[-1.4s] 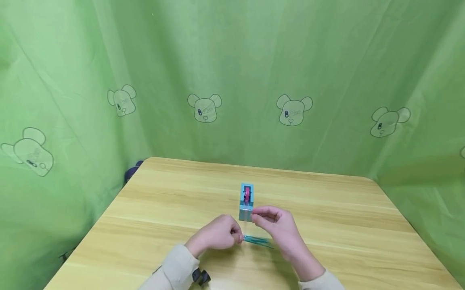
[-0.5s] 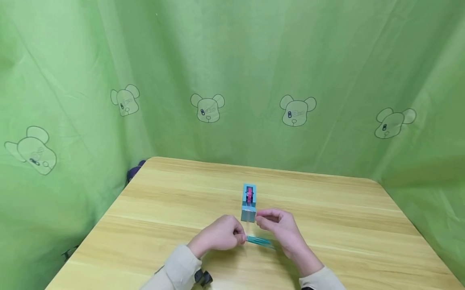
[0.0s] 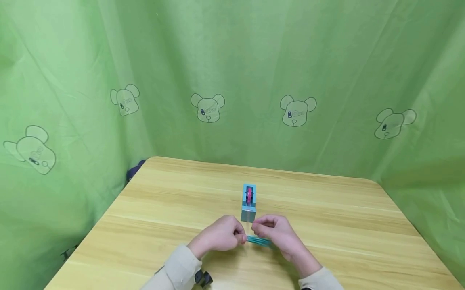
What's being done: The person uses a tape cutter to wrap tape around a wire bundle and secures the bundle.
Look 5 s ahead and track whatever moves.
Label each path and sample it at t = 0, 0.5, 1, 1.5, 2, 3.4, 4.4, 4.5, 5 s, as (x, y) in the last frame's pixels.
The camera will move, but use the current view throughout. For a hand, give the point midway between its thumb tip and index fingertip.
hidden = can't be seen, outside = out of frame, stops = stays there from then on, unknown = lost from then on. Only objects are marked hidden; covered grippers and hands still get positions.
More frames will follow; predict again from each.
right hand: (264, 222) (262, 229) (260, 235) (259, 238) (258, 239) (259, 238) stops

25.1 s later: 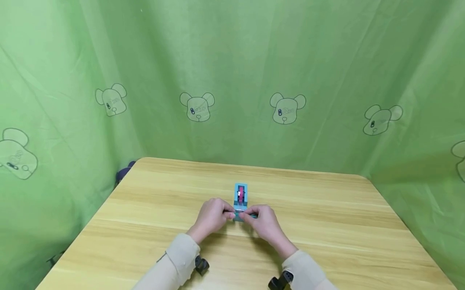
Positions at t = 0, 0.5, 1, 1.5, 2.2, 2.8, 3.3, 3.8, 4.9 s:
left hand: (246, 213) (246, 214) (246, 213) (246, 212) (247, 200) (249, 204) stops

